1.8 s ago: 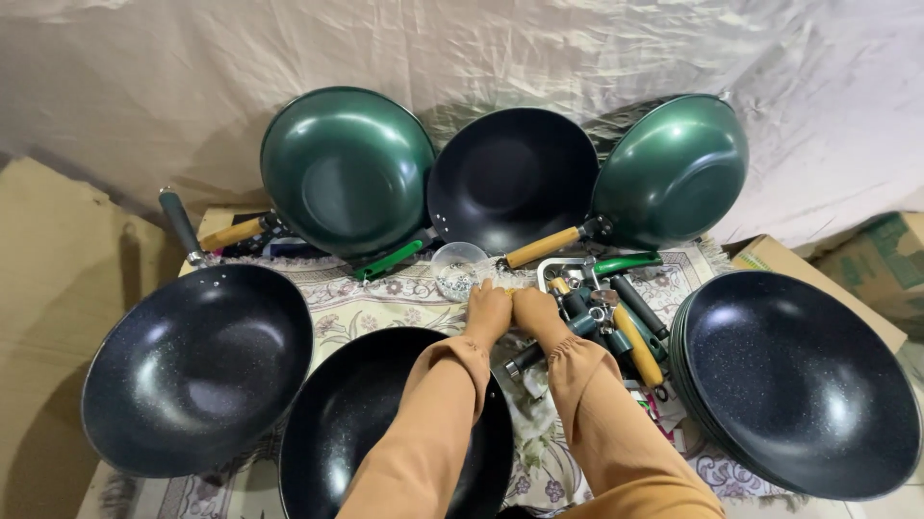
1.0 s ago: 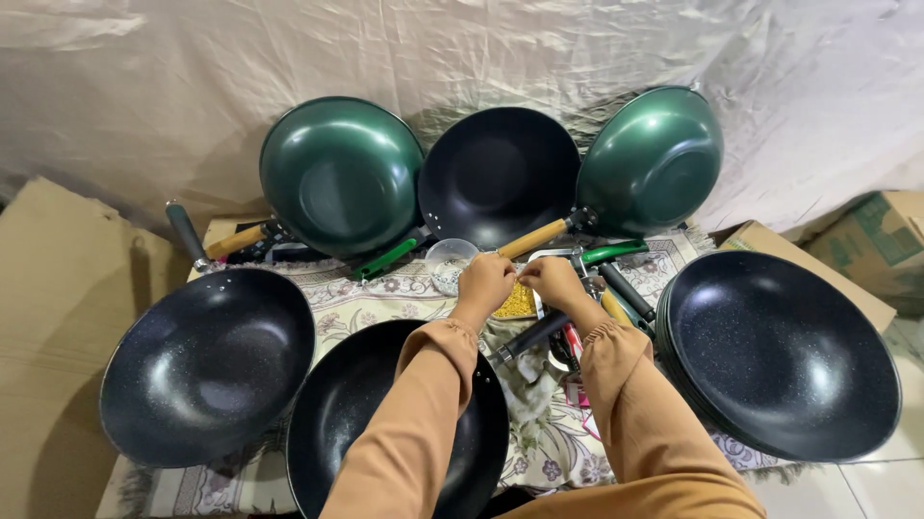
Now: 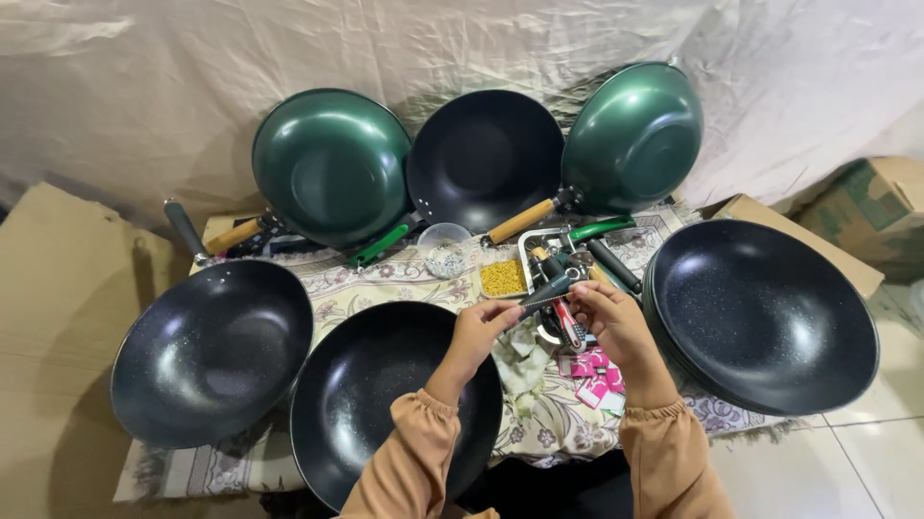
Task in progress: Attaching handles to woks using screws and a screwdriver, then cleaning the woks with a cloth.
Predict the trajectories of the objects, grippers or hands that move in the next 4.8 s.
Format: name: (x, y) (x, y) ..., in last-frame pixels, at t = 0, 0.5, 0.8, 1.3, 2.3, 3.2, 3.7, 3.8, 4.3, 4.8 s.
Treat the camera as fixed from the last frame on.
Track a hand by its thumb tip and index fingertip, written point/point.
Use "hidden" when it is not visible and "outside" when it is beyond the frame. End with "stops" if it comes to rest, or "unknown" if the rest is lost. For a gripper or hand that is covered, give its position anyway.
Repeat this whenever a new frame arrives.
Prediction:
pink and white paper tag: hidden hidden hidden hidden (584, 370) (581, 360) (543, 365) stops
thin tag string: (546, 298) (538, 316) (538, 325) (573, 339) hidden hidden hidden hidden hidden hidden
left hand: (524, 310)/(524, 306) (509, 314)/(510, 310) (521, 327)/(520, 322) (575, 345)/(574, 341) (581, 412)/(576, 379) (563, 375)/(573, 372) (541, 356)/(537, 339) (540, 361)/(537, 348) (544, 358)/(538, 347) (537, 361)/(553, 346)
right hand: (580, 289)/(572, 287) (578, 309)/(563, 305) (562, 326)/(556, 320) (571, 345)/(569, 328) (584, 368)/(586, 366) (590, 358)/(588, 353) (567, 355)/(565, 347) (570, 355)/(565, 351) (569, 360)/(562, 360) (555, 362)/(552, 357)

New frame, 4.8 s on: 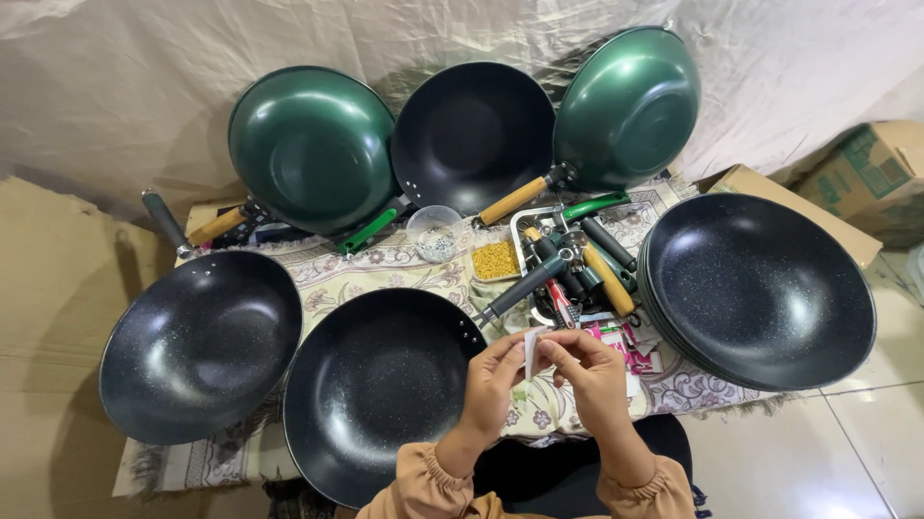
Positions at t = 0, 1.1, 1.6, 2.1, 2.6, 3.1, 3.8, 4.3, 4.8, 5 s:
pink and white paper tag: (536, 352) (535, 358) (537, 359) (537, 361) (540, 363) (533, 369) (530, 372) stops
thin tag string: hidden hidden hidden hidden hidden hidden (529, 356) (511, 345) stops
left hand: (525, 347)/(541, 332) (525, 347)/(541, 333) (528, 351)/(542, 335) (531, 354)/(542, 336) (538, 364)/(539, 339) (530, 359)/(530, 350) (524, 354)/(527, 357) (490, 341)/(493, 346) (482, 336)/(484, 341) (490, 339)/(494, 344)

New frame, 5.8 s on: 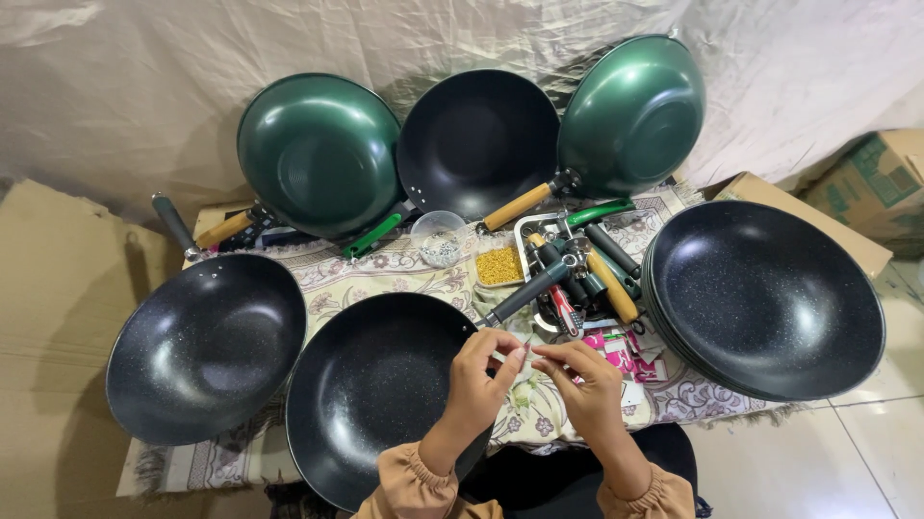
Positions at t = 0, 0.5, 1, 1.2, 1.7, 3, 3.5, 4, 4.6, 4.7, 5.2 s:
pink and white paper tag: (525, 366) (534, 364) (574, 332) (585, 318) (592, 309) (579, 300) hidden hidden hidden (582, 299) (584, 300)
left hand: (520, 350)/(521, 357) (539, 334)/(539, 338) (536, 317)/(520, 283) (525, 318)/(515, 295) (532, 326)/(524, 307) (541, 314)/(527, 299) (581, 283)/(576, 282) (581, 282)/(579, 279) (583, 277)/(576, 277) (577, 271)/(570, 273) (585, 268)/(578, 270)
right hand: (534, 363)/(534, 349) (551, 352)/(548, 349) (582, 317)/(584, 312) (588, 303)/(590, 298) (599, 292)/(601, 289) (582, 282)/(580, 280) (580, 284)/(579, 281) (580, 285)/(580, 280) (581, 286)/(581, 281) (587, 287)/(588, 281) (592, 295)/(589, 286)

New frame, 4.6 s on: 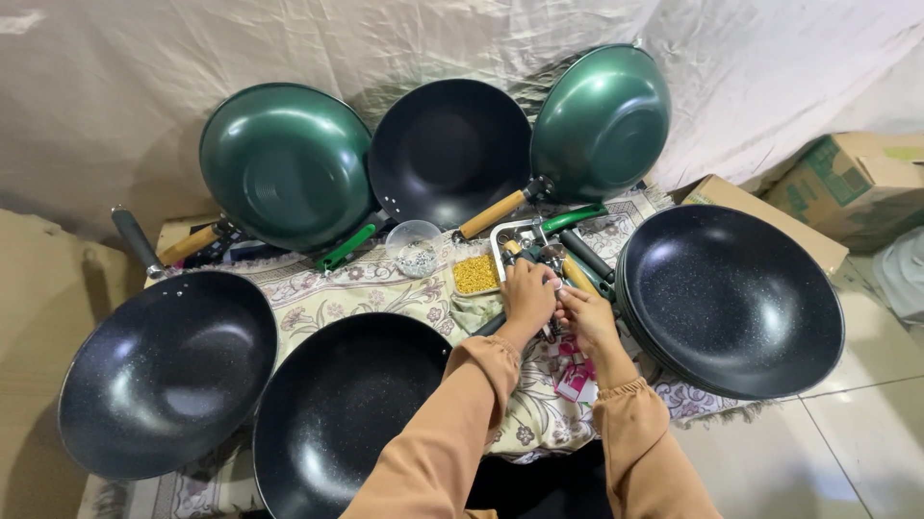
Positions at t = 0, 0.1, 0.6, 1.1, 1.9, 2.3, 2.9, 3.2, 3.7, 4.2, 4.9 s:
left hand: (559, 284)/(552, 284) (553, 278)/(546, 280) (561, 275)/(554, 276) (557, 283)/(553, 270) (558, 289)/(553, 271) (560, 290)/(555, 275) (559, 289)/(558, 277) (556, 288)/(551, 275) (555, 286)/(547, 275) (551, 286)/(545, 266) (550, 293)/(558, 272)
right hand: (557, 292)/(558, 287) (564, 293)/(564, 286) (568, 301)/(565, 293) (569, 289)/(571, 277) (562, 286)/(584, 254) (560, 285)/(576, 266) (560, 297)/(577, 263) (560, 295)/(578, 262) (559, 288)/(559, 283) stops

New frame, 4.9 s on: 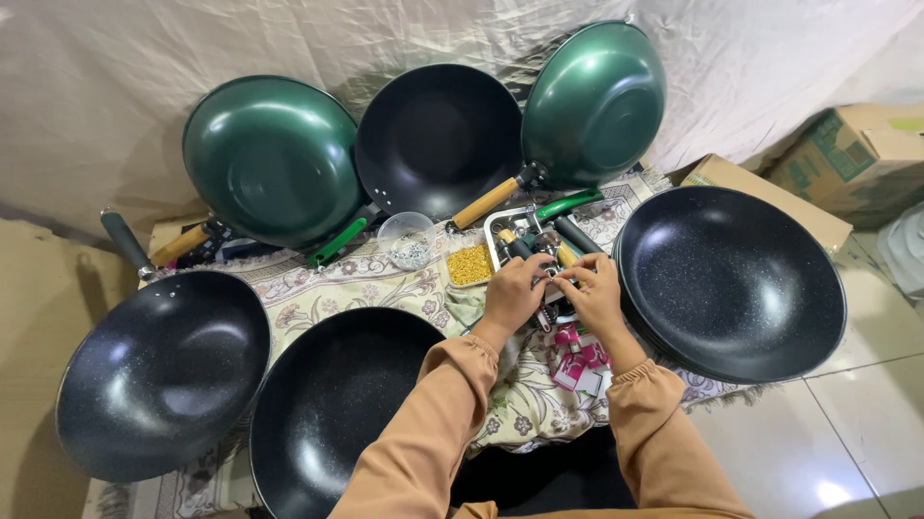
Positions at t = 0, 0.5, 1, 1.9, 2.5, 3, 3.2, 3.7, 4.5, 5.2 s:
left hand: (544, 282)/(551, 261) (553, 275)/(558, 264) (560, 276)/(560, 268) (555, 279)/(572, 266) (551, 282)/(548, 257) (548, 284)/(542, 262) (547, 284)/(539, 264) (548, 279)/(538, 265) (531, 288)/(526, 275) (486, 299)/(476, 281)
right hand: (555, 280)/(558, 276) (555, 282)/(557, 276) (555, 279)/(556, 277) (558, 286)/(559, 288) (554, 282)/(555, 280) (551, 283)/(552, 279) (552, 282)/(552, 279) (554, 275)/(555, 278) (546, 281)/(549, 271) (504, 300)/(499, 265)

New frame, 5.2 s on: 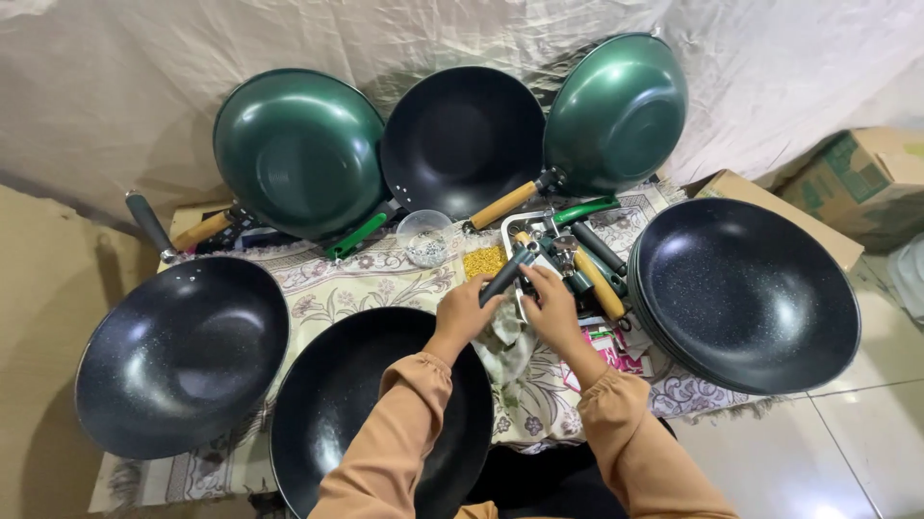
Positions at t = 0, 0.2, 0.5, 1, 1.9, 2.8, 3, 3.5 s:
black wok with dark green handle: (381, 420) (388, 424) (405, 421) (413, 414) (408, 401) stops
pink and white paper tag: hidden (518, 260) (497, 247) (462, 225) hidden hidden hidden hidden
crumpled pale green cloth: (504, 342) (504, 342) (504, 342) (504, 342) (492, 307) (463, 315) (406, 337) (376, 306)
left hand: (503, 299)/(493, 280) (485, 284)/(471, 270) (447, 265)/(430, 255) (442, 286)/(428, 262) (509, 310)/(501, 307) (509, 313)/(496, 272) (470, 311)/(461, 280) (438, 296)/(425, 277)
right hand: (520, 300)/(517, 266) (496, 318)/(492, 288) (458, 352)/(463, 321) (480, 332)/(474, 315) (514, 338)/(494, 307) (506, 299)/(504, 284) (480, 305)/(487, 271) (460, 298)/(456, 269)

